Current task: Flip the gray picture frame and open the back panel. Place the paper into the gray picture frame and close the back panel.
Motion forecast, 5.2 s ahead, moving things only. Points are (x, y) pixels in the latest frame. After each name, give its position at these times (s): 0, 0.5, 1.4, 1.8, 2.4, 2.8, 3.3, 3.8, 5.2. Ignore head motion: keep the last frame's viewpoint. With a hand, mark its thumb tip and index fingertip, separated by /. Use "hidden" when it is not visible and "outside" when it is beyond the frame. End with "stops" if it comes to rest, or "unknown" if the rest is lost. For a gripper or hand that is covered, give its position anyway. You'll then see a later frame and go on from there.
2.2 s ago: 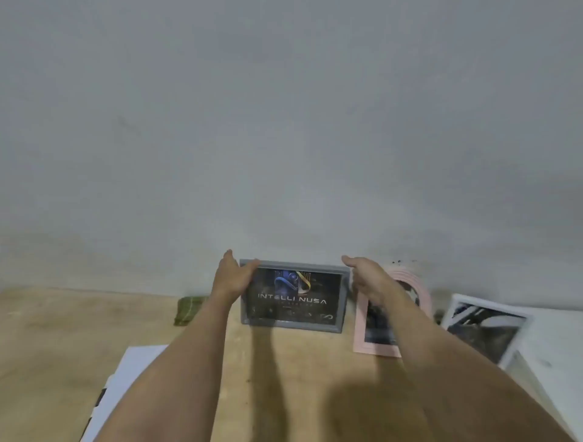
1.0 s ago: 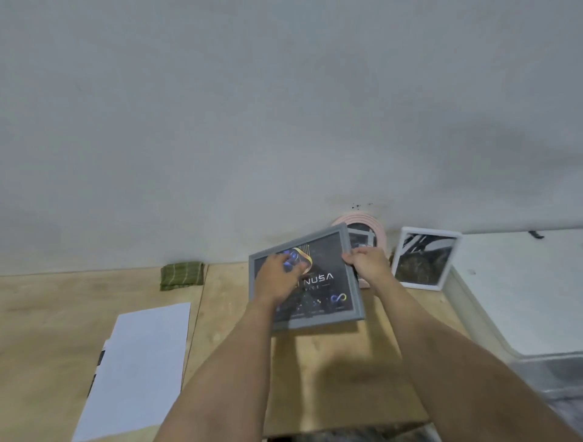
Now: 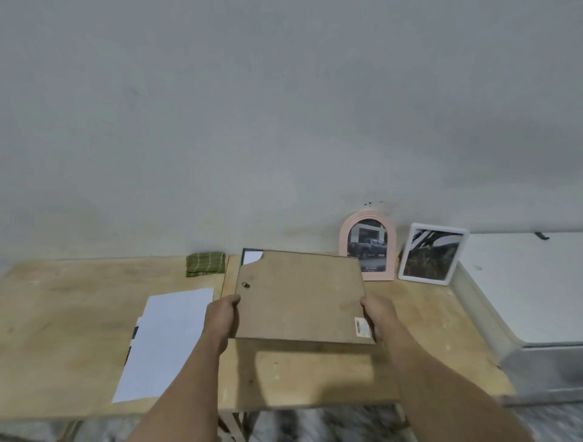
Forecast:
gray picture frame: (302, 297) (293, 340) (288, 348) stops
brown back panel: (302, 297) (292, 339) (287, 345) (290, 338) (300, 321) (386, 312) (411, 336) stops
paper with dark logo print and white back: hidden hidden hidden hidden (291, 345) (291, 345) (291, 345) (291, 345) (286, 330)
left hand: (236, 298)/(243, 303) (236, 340)/(235, 340) (257, 299)/(245, 308) (255, 295)/(252, 309) (257, 283)/(254, 299) (325, 314)/(335, 308) (363, 340)/(369, 338) (291, 322)/(295, 326) (244, 332)/(242, 331)
right hand: (363, 307)/(357, 309) (344, 338)/(345, 347) (314, 381)/(343, 339) (314, 381)/(347, 335) (354, 315)/(347, 318) (446, 314)/(440, 313) (473, 339)/(466, 337) (377, 315)/(378, 322) (321, 336)/(334, 335)

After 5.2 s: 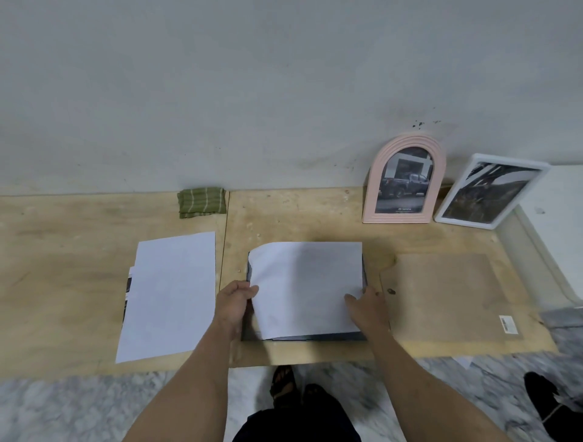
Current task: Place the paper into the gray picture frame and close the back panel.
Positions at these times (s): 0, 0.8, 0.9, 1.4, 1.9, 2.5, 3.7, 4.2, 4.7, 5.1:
paper with dark logo print and white back: (307, 289) (202, 284) (160, 284) (62, 301) (65, 310) stops
white paper with blue logo: (170, 295) (170, 295) (170, 295) (170, 295) (170, 295) (185, 306) (162, 308) (276, 300) (307, 304) (307, 298)
left hand: (257, 292)/(255, 292) (142, 344)/(138, 338) (102, 352)/(98, 347) (24, 369)/(15, 373) (29, 382)/(30, 391) (132, 362)/(129, 369) (79, 381)/(68, 382) (204, 308)/(199, 304) (243, 298)/(244, 290) (247, 291)/(250, 283)
right hand: (347, 295)/(361, 291) (256, 254)/(255, 263) (208, 246)/(209, 255) (84, 240)/(83, 247) (102, 246)/(102, 238) (166, 252)/(173, 237) (203, 254)/(198, 254) (342, 302)/(337, 306) (371, 314)/(372, 317) (370, 305)/(369, 308)

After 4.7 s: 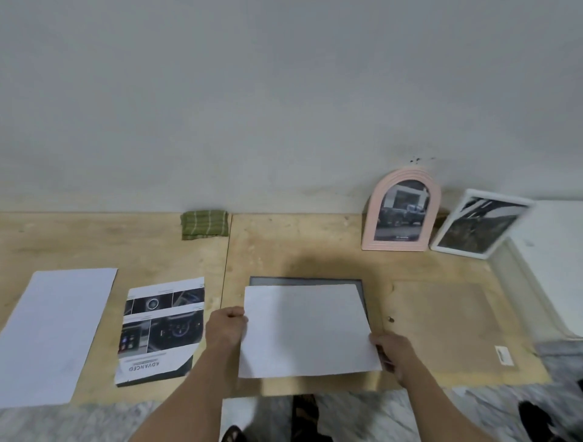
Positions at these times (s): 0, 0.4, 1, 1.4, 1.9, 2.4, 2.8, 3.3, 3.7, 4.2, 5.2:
gray picture frame: (310, 322) (310, 322) (310, 322) (310, 322) (310, 322) (310, 322) (310, 322) (310, 322) (310, 322) (310, 322) (301, 299)
brown back panel: (446, 325) (446, 325) (446, 325) (446, 325) (446, 325) (449, 326) (450, 324) (315, 315) (308, 327) (307, 324) (301, 298)
left hand: (244, 323)/(246, 315) (248, 316)/(251, 308) (268, 296)/(256, 286) (271, 302)/(259, 280) (339, 287)/(333, 276) (402, 309)/(391, 313) (389, 301)/(389, 310) (252, 305)/(256, 309) (243, 321)/(249, 319) (248, 318)/(249, 317) (243, 318)/(248, 303)
right hand: (372, 342)/(373, 345) (370, 333)/(370, 336) (348, 303)/(354, 282) (330, 298)/(340, 280) (395, 312)/(405, 297) (499, 341)/(506, 336) (520, 348)/(514, 348) (381, 323)/(381, 322) (376, 339)/(371, 338) (368, 327)/(366, 326) (350, 308)/(352, 301)

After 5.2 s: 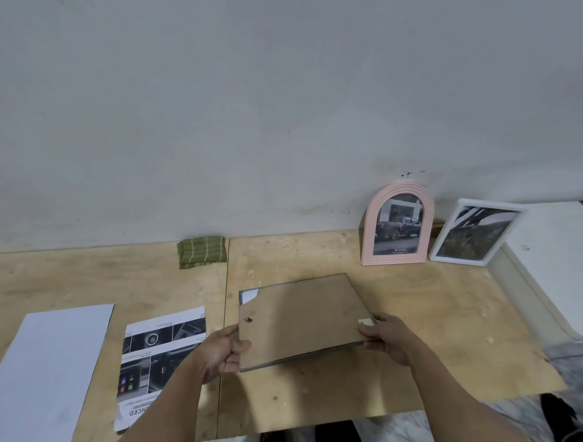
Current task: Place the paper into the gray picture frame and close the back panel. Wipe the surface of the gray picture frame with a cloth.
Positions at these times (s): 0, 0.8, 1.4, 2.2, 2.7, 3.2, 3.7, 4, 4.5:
gray picture frame: (305, 322) (301, 314) (297, 309) (300, 235) (216, 262) (173, 301) (159, 345) (155, 360) (152, 340)
brown back panel: (305, 322) (301, 313) (297, 309) (295, 237) hidden hidden hidden hidden hidden
white paper with blue logo: hidden hidden hidden hidden (217, 262) (173, 301) (159, 346) (155, 361) (152, 340)
green checked cloth: (202, 252) (202, 252) (202, 252) (202, 252) (201, 252) (200, 252) (199, 252) (199, 254) (165, 248)
left hand: (247, 348)/(251, 332) (263, 348)/(252, 329) (239, 327)/(243, 322) (293, 218)/(297, 236) (160, 254)/(169, 263) (91, 320)/(104, 321) (86, 372)/(92, 374) (77, 395)/(86, 397) (66, 374)/(76, 373)
right hand: (357, 329)/(357, 321) (340, 345)/(354, 326) (348, 319)/(351, 320) (309, 227)/(319, 241) (195, 252)/(212, 245) (241, 245)/(241, 265) (206, 240)/(211, 236) (206, 252)/(203, 238) (175, 249)/(156, 240)

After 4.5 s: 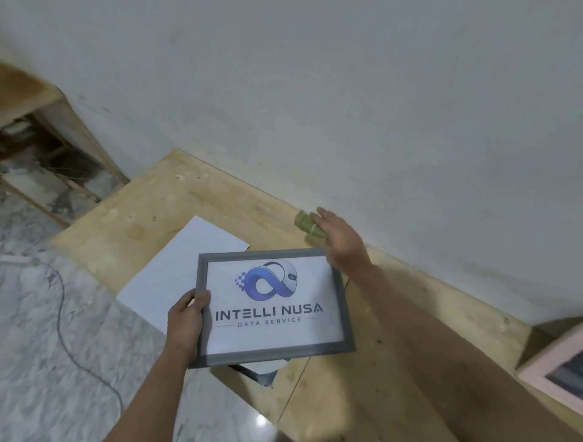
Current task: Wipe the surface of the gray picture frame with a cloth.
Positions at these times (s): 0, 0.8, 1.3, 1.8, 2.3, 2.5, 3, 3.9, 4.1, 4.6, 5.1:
gray picture frame: (271, 306) (255, 353) (258, 347) (231, 323) (238, 328) (210, 326) (216, 323) (222, 305) (224, 316) (228, 306) (184, 289)
white paper with blue logo: (271, 306) (255, 353) (258, 347) (231, 323) (238, 328) (210, 326) (216, 323) (222, 305) (224, 316) (228, 306) (184, 289)
green checked cloth: (312, 227) (273, 297) (287, 283) (149, 422) (124, 302) (97, 435) (159, 269) (159, 255) (109, 366) (84, 282) (93, 195)
left hand: (208, 294)/(213, 296) (169, 323)/(175, 327) (161, 319)/(173, 312) (132, 297)/(145, 290) (108, 284)/(150, 290) (98, 290)/(121, 289) (89, 291)/(95, 264) (87, 270)/(83, 238) (99, 281)/(103, 254) (74, 266)/(107, 279) (29, 262)/(60, 282)
right hand: (330, 240)/(316, 220) (310, 320)/(278, 280) (309, 304)/(295, 253) (181, 415)/(151, 398) (186, 304)/(123, 266) (158, 411)/(118, 410) (215, 286)/(167, 254) (187, 264)/(166, 218) (138, 377)/(106, 346) (150, 290)/(80, 245) (165, 231)/(117, 180)

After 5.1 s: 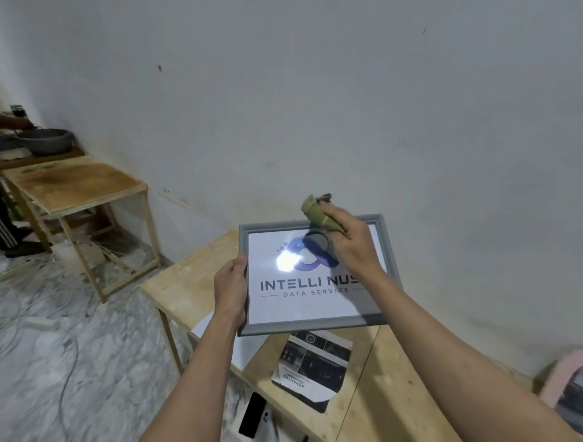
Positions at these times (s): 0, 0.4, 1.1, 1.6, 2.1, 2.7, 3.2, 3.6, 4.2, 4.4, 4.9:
gray picture frame: (318, 274) (301, 291) (336, 285) (303, 276) (321, 284) (315, 286) (334, 286) (306, 278) (321, 283) (335, 295) (351, 299)
white paper with blue logo: (318, 274) (301, 291) (336, 285) (303, 276) (321, 284) (315, 286) (334, 286) (306, 278) (321, 283) (335, 295) (351, 299)
green checked cloth: (322, 213) (294, 320) (274, 242) (355, 258) (268, 320) (264, 344) (312, 240) (369, 311) (307, 329) (323, 261) (282, 341)
left hand: (244, 254)/(256, 265) (232, 266)/(245, 276) (259, 258)/(274, 262) (239, 252)/(250, 264) (255, 264)/(265, 275) (250, 263)/(258, 272) (261, 255)/(271, 265) (246, 249)/(255, 260) (262, 251)/(270, 263) (268, 260)/(276, 273) (274, 272)/(289, 279)
right hand: (332, 234)/(316, 213) (303, 320)/(287, 312) (269, 264)/(271, 244) (364, 287)/(357, 263) (288, 334)/(267, 324) (282, 343)/(262, 340) (328, 270)/(311, 245) (390, 317)/(373, 319) (324, 334)/(300, 320) (341, 260)/(319, 241) (300, 334)/(279, 339)

